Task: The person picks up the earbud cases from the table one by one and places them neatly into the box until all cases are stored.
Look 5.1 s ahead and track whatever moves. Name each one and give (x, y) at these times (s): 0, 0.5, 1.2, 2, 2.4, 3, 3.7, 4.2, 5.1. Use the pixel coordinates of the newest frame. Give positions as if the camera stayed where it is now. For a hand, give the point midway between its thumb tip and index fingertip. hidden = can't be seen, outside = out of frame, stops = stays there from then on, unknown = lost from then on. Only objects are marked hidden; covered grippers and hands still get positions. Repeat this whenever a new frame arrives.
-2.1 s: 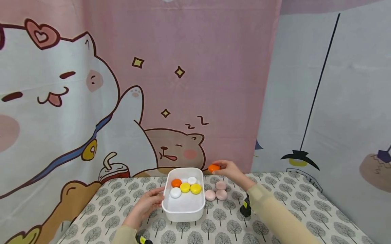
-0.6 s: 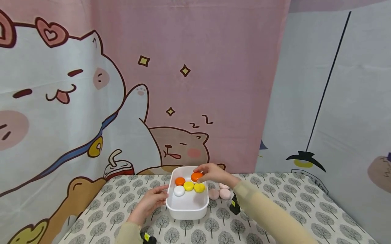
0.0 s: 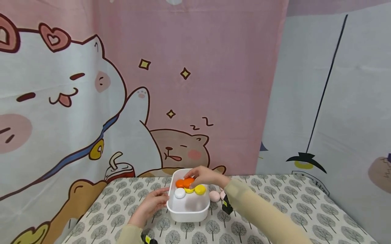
orange earbud case: (189, 182) (183, 185) (179, 188) (179, 199) (182, 205) stops
right hand: (191, 184) (185, 187) (182, 189) (181, 192) (183, 190) (217, 168) (233, 184) (231, 190) (228, 196)

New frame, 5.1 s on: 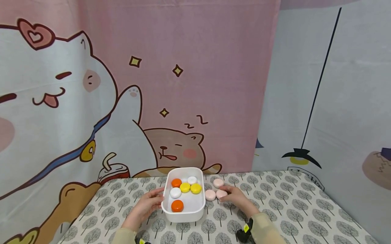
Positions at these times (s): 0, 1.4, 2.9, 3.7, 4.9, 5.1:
pink earbud case: (222, 194) (224, 191) (224, 176) (213, 173) (197, 173) (195, 174)
right hand: (224, 195) (227, 190) (227, 177) (215, 174) (199, 174) (197, 176)

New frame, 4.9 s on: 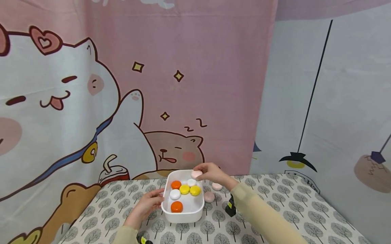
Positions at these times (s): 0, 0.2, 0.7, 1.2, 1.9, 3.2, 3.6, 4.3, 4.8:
pink earbud case: (197, 174) (194, 175) (189, 180) (185, 183) (182, 186) (186, 197) stops
right hand: (198, 176) (196, 177) (190, 181) (188, 184) (184, 187) (184, 193) (188, 185) (213, 180) (215, 189)

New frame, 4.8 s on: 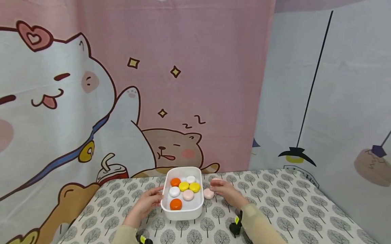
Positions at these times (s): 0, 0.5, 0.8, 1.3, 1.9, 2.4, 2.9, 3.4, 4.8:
pink earbud case: (208, 194) (208, 194) (208, 193) (209, 193) (209, 193) (209, 193) (210, 192) (211, 187) (211, 170)
right hand: (214, 186) (213, 189) (211, 191) (210, 193) (210, 193) (210, 193) (212, 191) (214, 187) (214, 172)

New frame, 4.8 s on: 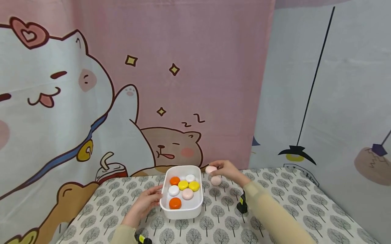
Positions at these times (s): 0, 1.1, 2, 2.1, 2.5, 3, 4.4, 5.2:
pink earbud case: (211, 169) (199, 168) (189, 176) (189, 177) (187, 181) (188, 186) (184, 199) (186, 205)
right hand: (213, 171) (201, 169) (191, 177) (191, 179) (189, 183) (190, 187) (187, 199) (187, 191)

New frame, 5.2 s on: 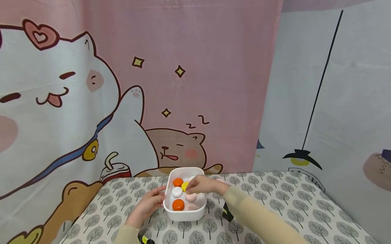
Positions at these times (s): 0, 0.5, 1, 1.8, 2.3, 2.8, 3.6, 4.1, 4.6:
pink earbud case: (220, 181) (220, 181) (220, 181) (219, 183) (219, 183) (219, 183) (218, 182) (220, 178) (218, 172)
right hand: (191, 193) (213, 169) (227, 172) (223, 180) (222, 181) (221, 183) (222, 183) (223, 177) (221, 171)

